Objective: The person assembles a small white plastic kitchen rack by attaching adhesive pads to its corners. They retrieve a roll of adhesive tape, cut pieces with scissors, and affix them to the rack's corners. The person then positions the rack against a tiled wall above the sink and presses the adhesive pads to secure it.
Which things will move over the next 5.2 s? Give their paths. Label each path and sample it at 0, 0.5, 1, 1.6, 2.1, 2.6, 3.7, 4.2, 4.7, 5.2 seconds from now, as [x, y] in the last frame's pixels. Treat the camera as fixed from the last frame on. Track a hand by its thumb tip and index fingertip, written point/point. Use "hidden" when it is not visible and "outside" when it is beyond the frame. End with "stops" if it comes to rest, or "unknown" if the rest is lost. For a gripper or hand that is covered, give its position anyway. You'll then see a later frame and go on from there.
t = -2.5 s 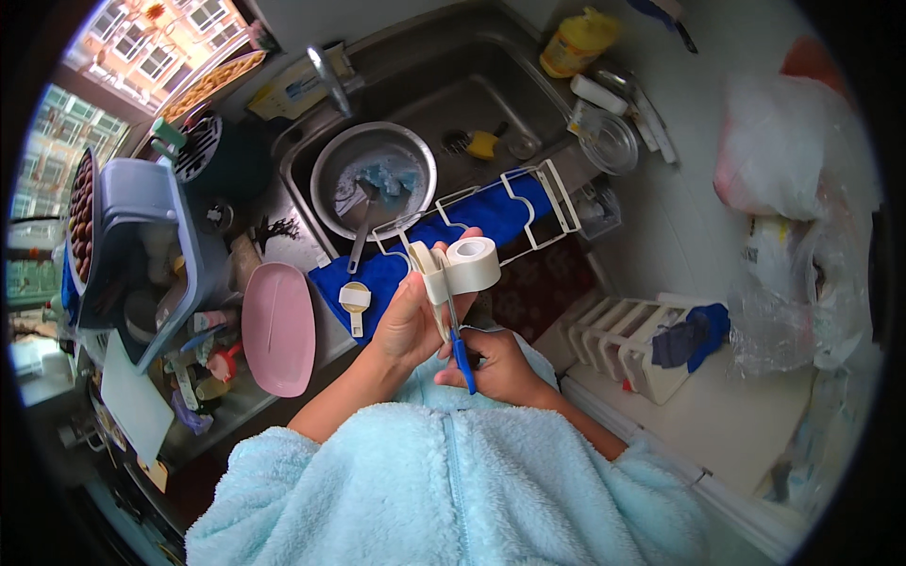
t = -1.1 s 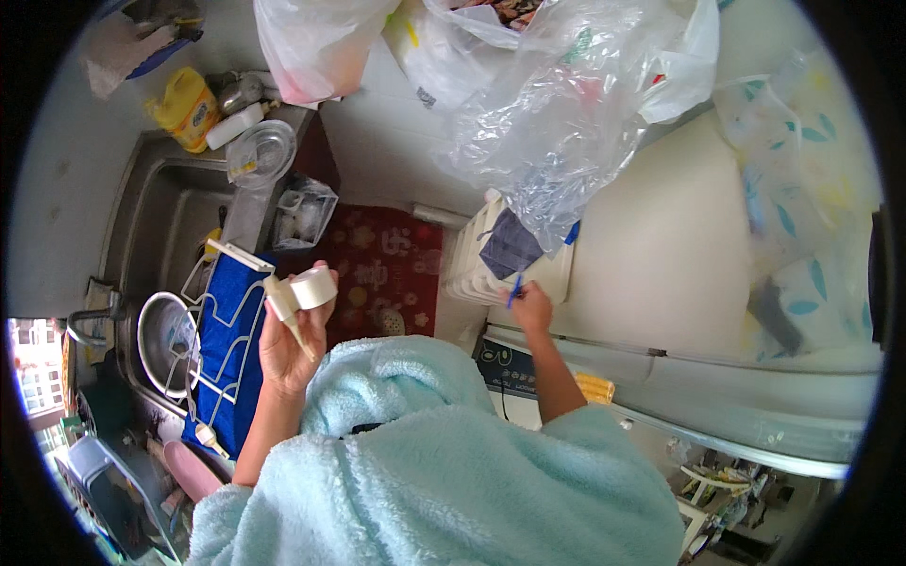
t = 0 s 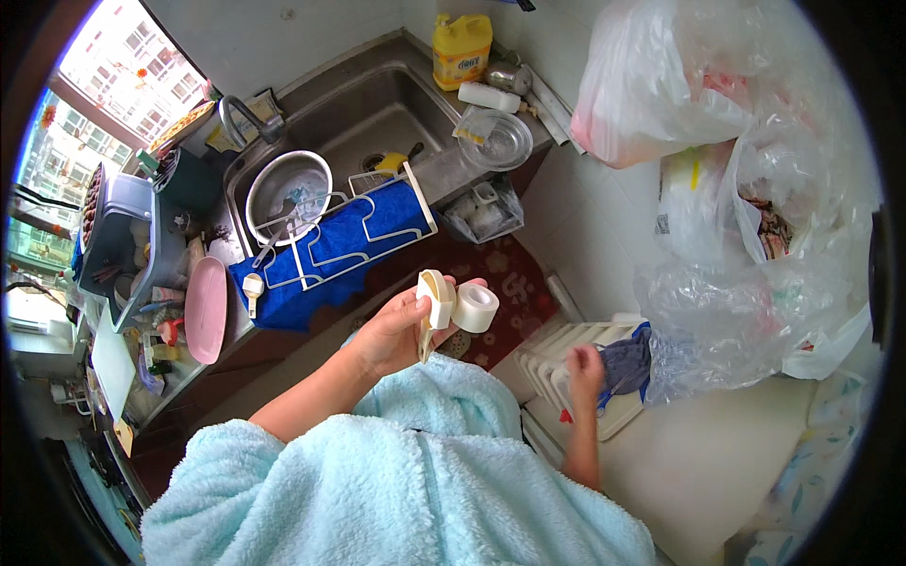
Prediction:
white adhesive tape roll: [476, 307] [535, 318] [614, 381] hidden hidden hidden hidden hidden hidden hidden
cream suction hook: [435, 301] [443, 301] [450, 262] [350, 170] [301, 144] [418, 142] [423, 112] [403, 88] outside [424, 69]
white wire rack: [344, 232] [344, 232] [344, 232] [344, 232] [344, 232] [354, 239] [244, 94] [229, 81] [276, 8] outside
left hand: [427, 297]/[457, 283] [438, 293]/[460, 287] [433, 255]/[471, 246] [343, 169]/[375, 163] [294, 140]/[327, 134] [296, 245]/[297, 245] [156, 134]/[168, 112] [133, 101]/[162, 106] outside outside
right hand: [569, 356]/[576, 350] [525, 333]/[536, 325] [605, 375]/[620, 373] [336, 199]/[357, 140] [294, 164]/[293, 106] [417, 138]/[417, 135] [445, 103]/[409, 99] [403, 84]/[403, 75] outside [413, 76]/[423, 58]

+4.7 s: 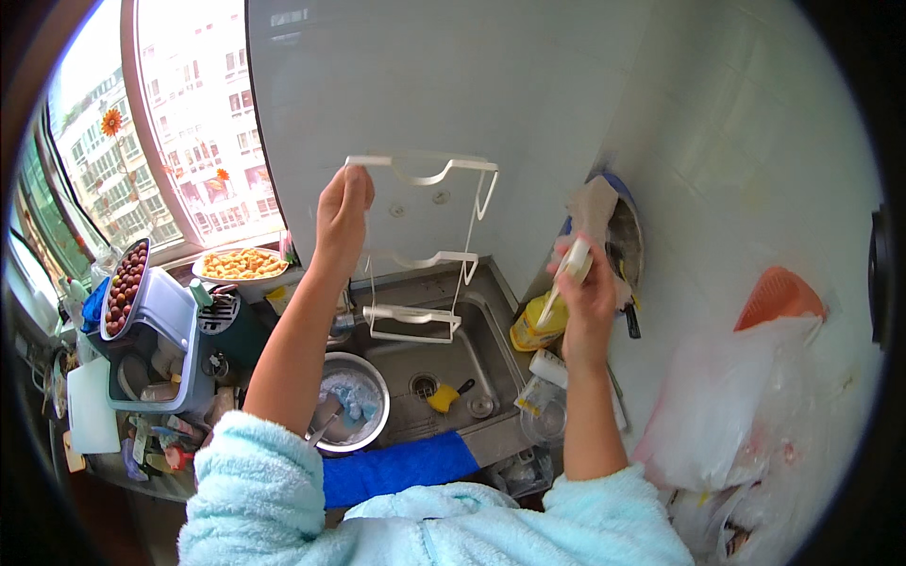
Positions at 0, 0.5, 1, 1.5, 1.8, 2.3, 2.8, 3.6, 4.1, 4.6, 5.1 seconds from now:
cream suction hook: [573, 265] [523, 359] [503, 364] [476, 317] [527, 138] [476, 40] [456, 61] [459, 45] stops
white wire rack: [418, 255] [429, 143] [431, 134] [436, 134] [435, 139] [445, 145] [445, 151] [441, 142] stops
left hand: [351, 167]/[361, 199] [398, 74]/[383, 113] [389, 60]/[381, 99] [398, 62]/[382, 100] [400, 68]/[384, 103] [421, 85]/[400, 119] [425, 95]/[403, 126] [428, 78]/[410, 109] [420, 73]/[404, 107] stops
right hand: [559, 277]/[577, 238] [513, 367]/[523, 341] [496, 371]/[504, 350] [467, 329]/[481, 298] [503, 153]/[541, 124] [467, 52]/[481, 25] [459, 75]/[464, 47] [465, 56]/[470, 35] [462, 55]/[466, 29] stops

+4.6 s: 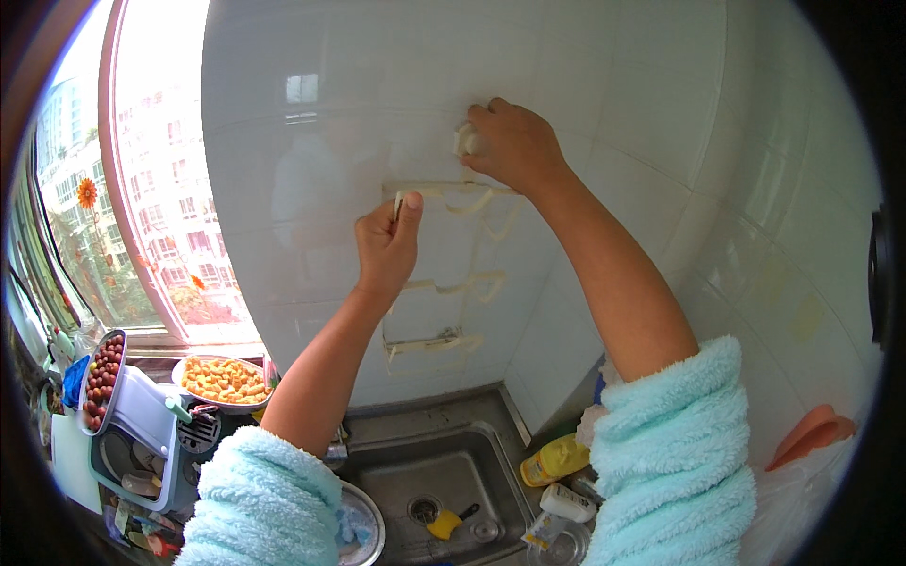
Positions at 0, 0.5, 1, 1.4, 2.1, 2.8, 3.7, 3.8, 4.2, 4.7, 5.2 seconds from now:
cream suction hook: [467, 141] [474, 141] [473, 143] [474, 141] [474, 143] [488, 145] stops
right hand: [472, 160]/[475, 123] [475, 158]/[482, 120] [476, 160]/[486, 127] [473, 160]/[484, 126] [477, 158]/[485, 126] [486, 159]/[496, 128] [475, 168]/[509, 124] stops

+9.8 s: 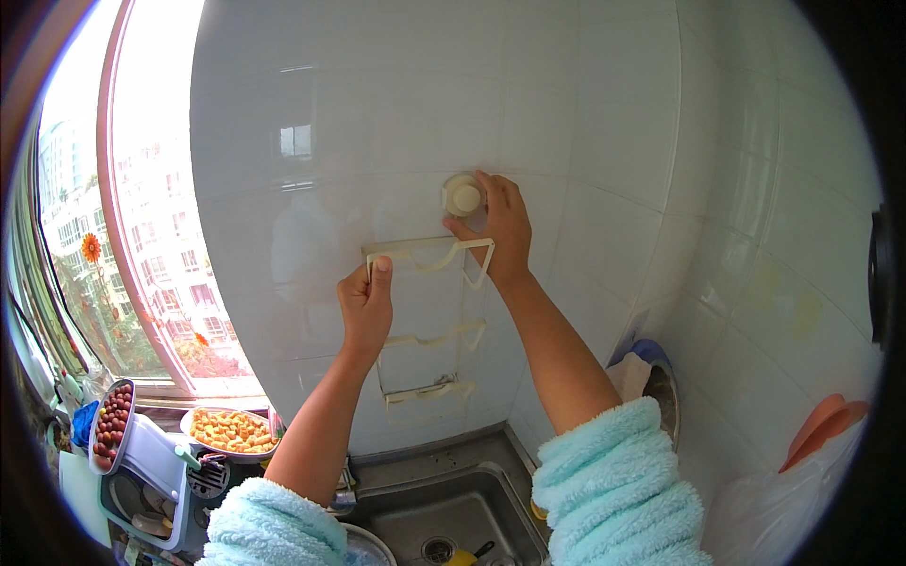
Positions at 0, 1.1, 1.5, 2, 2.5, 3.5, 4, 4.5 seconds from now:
cream suction hook: [463, 197] [465, 196] [466, 195] [468, 191] [467, 189] [460, 434] outside outside
white wire rack: [428, 325] [430, 326] [426, 326] [427, 329] [430, 325] [419, 529] outside outside
left hand: [383, 255]/[368, 296] [385, 255]/[369, 295] [387, 251]/[371, 292] [389, 244]/[375, 290] [389, 245]/[371, 288] [397, 551]/[371, 548] outside outside
right hand: [452, 223]/[479, 176] [456, 221]/[476, 174] [454, 217]/[474, 171] [463, 201]/[479, 160] [463, 201]/[479, 157] [452, 440]/[467, 402] [470, 560]/[499, 551] outside

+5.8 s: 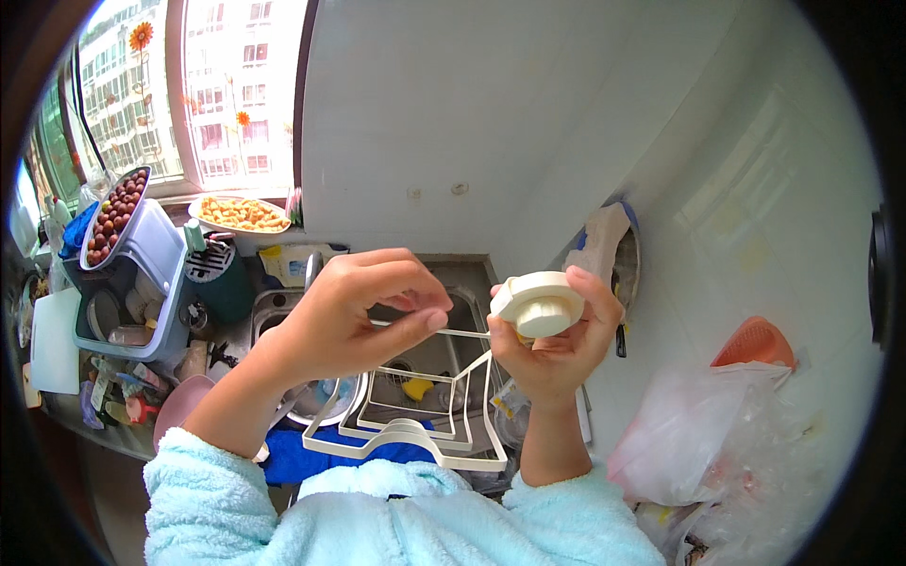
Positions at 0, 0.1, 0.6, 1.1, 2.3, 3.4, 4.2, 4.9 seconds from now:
cream suction hook: [538, 306] [524, 315] [462, 409] [478, 423] [460, 363] [376, 404] [380, 404] [383, 409]
white wire rack: [413, 403] [410, 407] [390, 462] [393, 476] [410, 485] [353, 472] stops
left hand: [439, 318]/[436, 314] [430, 327]/[428, 326] [388, 419]/[391, 415] [394, 435]/[393, 432] [428, 454]/[433, 442] [346, 414]/[342, 404] [356, 418]/[349, 405] [360, 421]/[352, 409]
right hand: [493, 322]/[572, 273] [485, 330]/[555, 281] [438, 409]/[473, 385] [443, 430]/[494, 400] [452, 363]/[466, 342] [352, 417]/[380, 368] [360, 412]/[386, 367] [362, 415]/[389, 371]

